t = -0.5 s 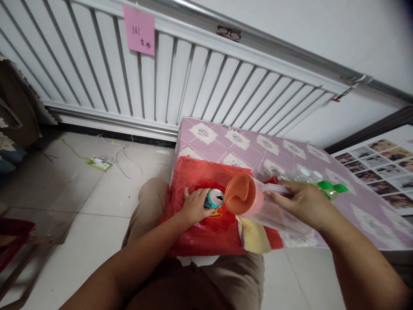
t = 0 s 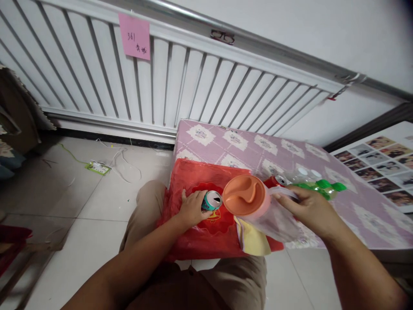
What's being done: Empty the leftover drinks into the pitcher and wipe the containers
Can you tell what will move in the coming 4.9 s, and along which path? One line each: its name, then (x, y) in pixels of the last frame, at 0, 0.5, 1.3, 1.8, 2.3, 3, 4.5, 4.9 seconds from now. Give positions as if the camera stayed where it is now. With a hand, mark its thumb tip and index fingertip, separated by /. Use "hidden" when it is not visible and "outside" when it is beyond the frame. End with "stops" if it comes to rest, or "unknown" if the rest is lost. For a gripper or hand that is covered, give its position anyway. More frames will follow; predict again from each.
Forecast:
clear pitcher with orange lid: (259, 207) (254, 187) (249, 168) stops
folded yellow cloth: (253, 239) (253, 239) (253, 239) (253, 239) (254, 230) (256, 224) (230, 233) (229, 233)

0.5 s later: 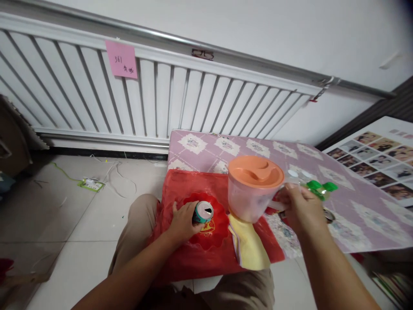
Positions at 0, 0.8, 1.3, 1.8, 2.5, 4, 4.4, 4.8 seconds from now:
clear pitcher with orange lid: (241, 194) (237, 174) stops
folded yellow cloth: (248, 245) (248, 245) (248, 245) (249, 240) (245, 234) (220, 246) stops

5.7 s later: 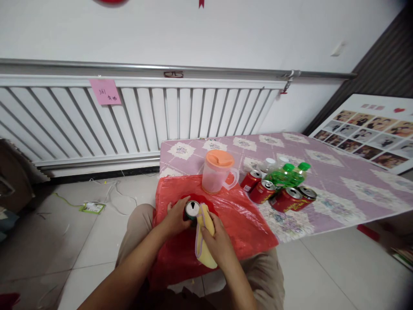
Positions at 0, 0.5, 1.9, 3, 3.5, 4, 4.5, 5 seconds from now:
folded yellow cloth: (205, 235) (205, 235) (205, 235) (204, 241) (201, 210) (209, 221) (199, 239) (234, 238)
right hand: (204, 225)/(205, 210) (204, 225)/(206, 210) (204, 226)/(206, 210) (204, 233)/(199, 218) (197, 210)/(189, 200) (212, 217)/(204, 204) (200, 235)/(194, 219) (232, 227)/(228, 212)

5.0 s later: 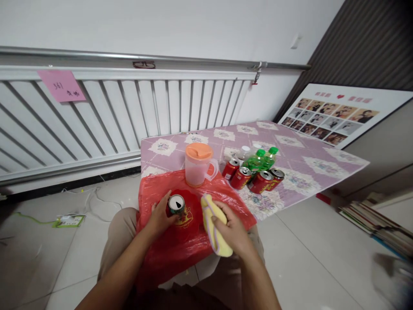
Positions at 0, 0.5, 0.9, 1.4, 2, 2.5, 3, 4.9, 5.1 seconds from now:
green drink can: (176, 207) (175, 206) (176, 206) (177, 205) (187, 201) (201, 199) (249, 191) (254, 191) (255, 191)
folded yellow cloth: (215, 226) (225, 211) (230, 217) stops
left hand: (176, 215)/(171, 191) (176, 215)/(172, 193) (176, 215)/(172, 192) (169, 214)/(167, 193) (163, 217)/(160, 201) (163, 218)/(160, 203) (163, 218)/(159, 204) stops
right hand: (213, 215)/(210, 202) (217, 220)/(217, 204) (205, 213)/(208, 197) (173, 213)/(180, 190) (183, 204)/(190, 189) (198, 202)/(207, 186) (245, 190)/(261, 184) (250, 191)/(261, 186) (250, 191)/(262, 187)

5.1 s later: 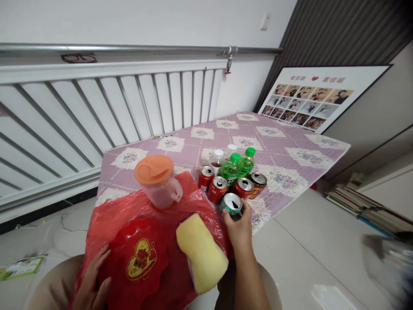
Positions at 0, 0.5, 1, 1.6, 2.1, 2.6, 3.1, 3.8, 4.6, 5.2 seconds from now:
clear pitcher with orange lid: (157, 181) (157, 181) (157, 181) (157, 181) (157, 181) (157, 181) (157, 181) (157, 181) (153, 172) (123, 232)
folded yellow cloth: (201, 252) (201, 252) (192, 251) (180, 256) (165, 273) stops
left hand: (109, 274)/(108, 250) (110, 271)/(111, 250) (114, 268)/(114, 248) (87, 257)/(98, 242) (100, 309)/(90, 268) (99, 253)/(95, 214) (111, 239)/(115, 200) (118, 257)/(112, 221) (84, 286)/(82, 253) (64, 275)/(68, 242)
right hand: (224, 208)/(239, 198) (232, 215)/(246, 206) (193, 241)/(191, 234) (187, 240)/(189, 235) (188, 239)/(189, 235) (170, 232)/(177, 204) (174, 225)/(176, 194) (167, 198)/(184, 177) (159, 178)/(166, 184) (132, 241)/(140, 253)

